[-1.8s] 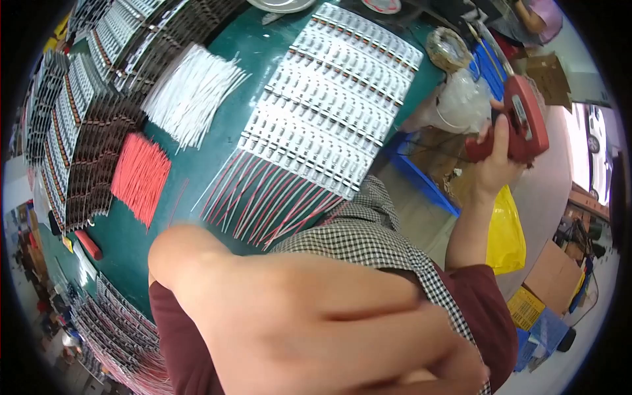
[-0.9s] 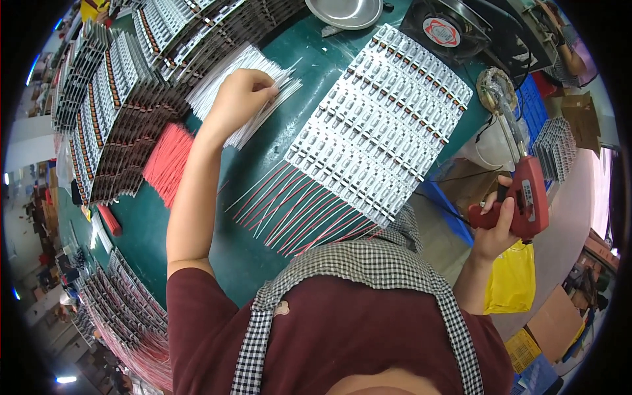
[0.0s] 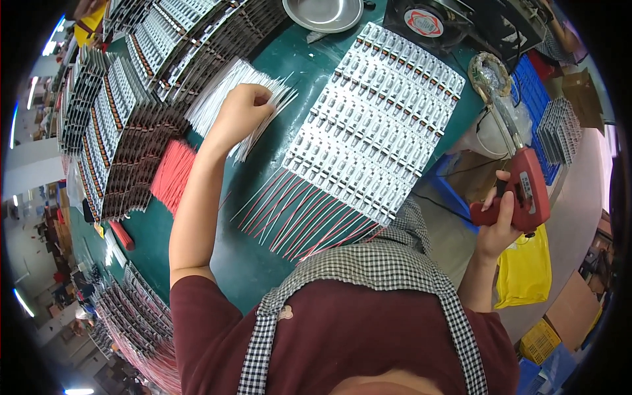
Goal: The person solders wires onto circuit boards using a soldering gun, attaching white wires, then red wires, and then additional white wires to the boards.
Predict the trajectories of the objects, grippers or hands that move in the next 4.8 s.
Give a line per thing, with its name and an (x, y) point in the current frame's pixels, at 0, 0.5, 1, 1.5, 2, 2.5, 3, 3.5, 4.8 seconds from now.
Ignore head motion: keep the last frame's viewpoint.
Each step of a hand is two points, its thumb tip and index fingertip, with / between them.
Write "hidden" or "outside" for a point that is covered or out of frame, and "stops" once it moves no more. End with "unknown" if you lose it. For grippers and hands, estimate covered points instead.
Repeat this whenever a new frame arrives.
red soldering gun: (527, 188) (527, 189) (526, 190) (478, 176) (433, 201) (462, 159) (481, 175) (476, 178) (443, 190)
small bunch of white wires: (253, 128) (247, 119) (244, 126) (341, 215) (338, 230) (332, 193) (233, 130) (247, 130) (355, 154)
left hand: (269, 106)/(265, 105) (267, 92)/(268, 93) (245, 118)/(248, 108) (362, 209)/(369, 208) (371, 219)/(380, 217) (341, 144)/(351, 140) (216, 125)/(215, 113) (232, 120)/(226, 106) (329, 112)/(342, 100)
right hand: (507, 192)/(521, 170) (507, 194)/(521, 172) (505, 195)/(517, 176) (446, 189)/(466, 149) (412, 218)/(430, 176) (420, 198)/(435, 156) (449, 201)/(466, 163) (440, 203)/(456, 168) (381, 224)/(429, 156)

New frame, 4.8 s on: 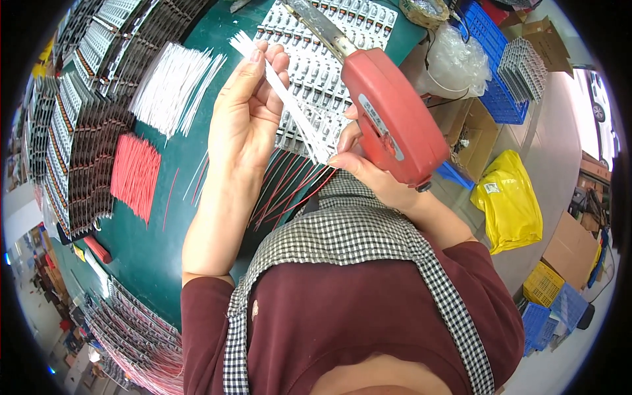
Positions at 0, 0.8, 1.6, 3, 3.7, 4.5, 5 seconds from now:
red soldering gun: (389, 112) (424, 65) (386, 65) (399, 94) (346, 83) (346, 98) (349, 100)
small bunch of white wires: (282, 95) (322, 160) (325, 172) (189, 104) (212, 125) stops
left hand: (245, 58)/(260, 47) (342, 132)/(353, 129) (364, 132)/(363, 116) (210, 98)/(211, 90) (231, 110)/(236, 95) stops
right hand: (328, 163)/(364, 81) (402, 93)/(413, 37) (364, 127)/(365, 82) (375, 131)/(369, 92) (333, 127)/(327, 99) (327, 142)/(327, 108) (329, 149)/(326, 114)

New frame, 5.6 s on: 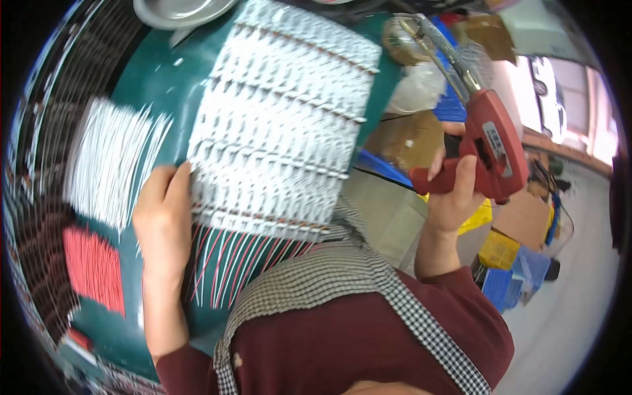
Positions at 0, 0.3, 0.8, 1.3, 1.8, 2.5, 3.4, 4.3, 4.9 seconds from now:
red soldering gun: (494, 140) (492, 121) (345, 165) (341, 175) (377, 162) (358, 180) (371, 191) (383, 196) (395, 201)
small bunch of white wires: (162, 207) (156, 213) (163, 207) (164, 208) (159, 209) (168, 209) (178, 209) (187, 209) (188, 212)
left hand: (180, 188)/(184, 163) (173, 190)/(175, 166) (190, 186)/(188, 169) (189, 186)/(186, 178) (188, 189)/(185, 178) (202, 191)/(198, 187) (211, 193)/(210, 174) (222, 195)/(221, 180) (221, 196)/(220, 182)
right hand: (464, 157)/(471, 120) (464, 122)/(468, 106) (327, 221)/(314, 173) (322, 232)/(324, 162) (356, 215)/(343, 154) (332, 233)/(325, 188) (339, 238)/(335, 199) (352, 241)/(346, 204) (361, 245)/(359, 190)

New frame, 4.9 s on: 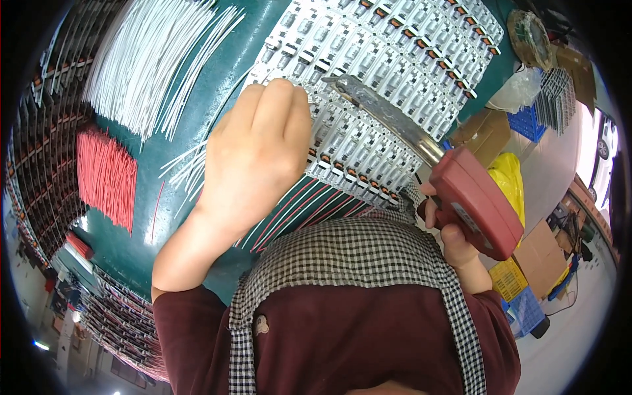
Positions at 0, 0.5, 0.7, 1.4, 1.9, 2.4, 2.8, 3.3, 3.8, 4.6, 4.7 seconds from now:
red soldering gun: (473, 197) (468, 195) (461, 189) (472, 193) (466, 195) (476, 203) (468, 205) (469, 208) (483, 207) (471, 214) (479, 216)
small bunch of white wires: (240, 131) (243, 129) (240, 128) (238, 126) (249, 129) (251, 130) (270, 143) (269, 142) (266, 141) (281, 151) (281, 152)
left hand: (287, 122)/(293, 106) (287, 123)/(297, 91) (286, 123)/(296, 91) (289, 125)/(299, 93) (300, 130)/(310, 101) (302, 128)/(310, 101) (314, 139)/(321, 121) (313, 138)/(317, 123) (310, 138)/(317, 120) (328, 136)/(331, 124) (328, 135)/(331, 122)
right hand: (423, 229)/(438, 168) (419, 228)/(429, 174) (413, 223)/(418, 177) (427, 225)/(431, 174) (420, 225)/(424, 182) (438, 235)/(447, 162) (426, 235)/(439, 172) (436, 238)/(429, 190) (443, 241)/(449, 177) (429, 243)/(437, 190) (445, 245)/(449, 179)

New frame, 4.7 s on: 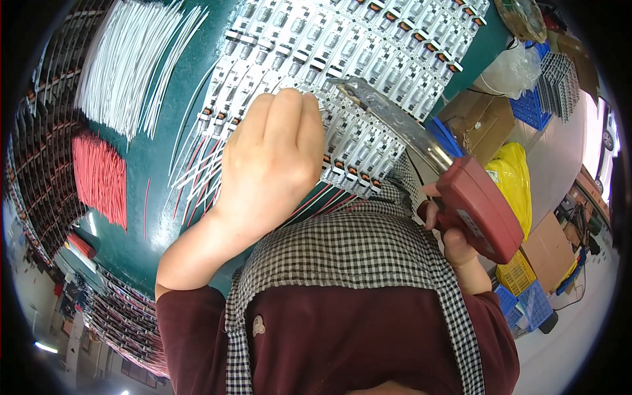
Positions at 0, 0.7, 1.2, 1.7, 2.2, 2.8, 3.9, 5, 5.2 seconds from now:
red soldering gun: (477, 204) (477, 204) (463, 200) (476, 209) (466, 206) (473, 212) (474, 217) (471, 221) (475, 225)
small bunch of white wires: (254, 141) (268, 153) (272, 154) (272, 155) (282, 158) (290, 162) (299, 162) (309, 165) (309, 166)
left hand: (302, 121)/(303, 108) (311, 134)/(322, 109) (316, 127)/(318, 124) (312, 127)/(318, 111) (326, 134)/(335, 114) (335, 139)/(346, 120) (352, 149)/(358, 143) (366, 151)/(373, 141) (362, 152)/(371, 141)
right hand: (439, 236)/(443, 165) (445, 237)/(450, 164) (419, 230)/(433, 175) (437, 237)/(451, 169) (425, 234)/(435, 186) (439, 238)/(450, 177) (444, 240)/(453, 183) (437, 243)/(449, 198) (445, 248)/(446, 204)

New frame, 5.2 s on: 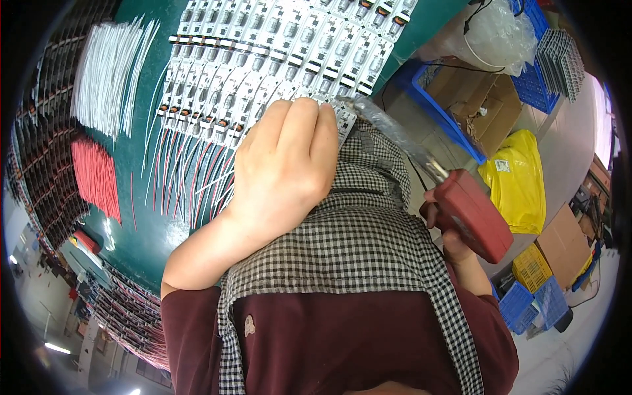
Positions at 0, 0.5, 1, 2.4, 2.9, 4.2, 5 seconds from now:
red soldering gun: (471, 211) (476, 212) (483, 213) (494, 193) (494, 193) (358, 222) (414, 88)
small bunch of white wires: (266, 150) (287, 153) (289, 151) (180, 189) stops
small bunch of red wires: hidden hidden hidden (105, 182) (79, 204) (267, 253) (158, 119)
left hand: (315, 129)/(320, 116) (334, 135)/(339, 116) (331, 128)/(335, 117) (95, 161)/(96, 154) (71, 206)/(67, 197) (308, 235)/(321, 231) (187, 88)/(181, 88)
right hand: (435, 239)/(437, 189) (444, 238)/(448, 179) (444, 237)/(446, 185) (467, 226)/(469, 165) (467, 224)/(469, 163) (364, 220)/(358, 175) (359, 160)/(360, 86)

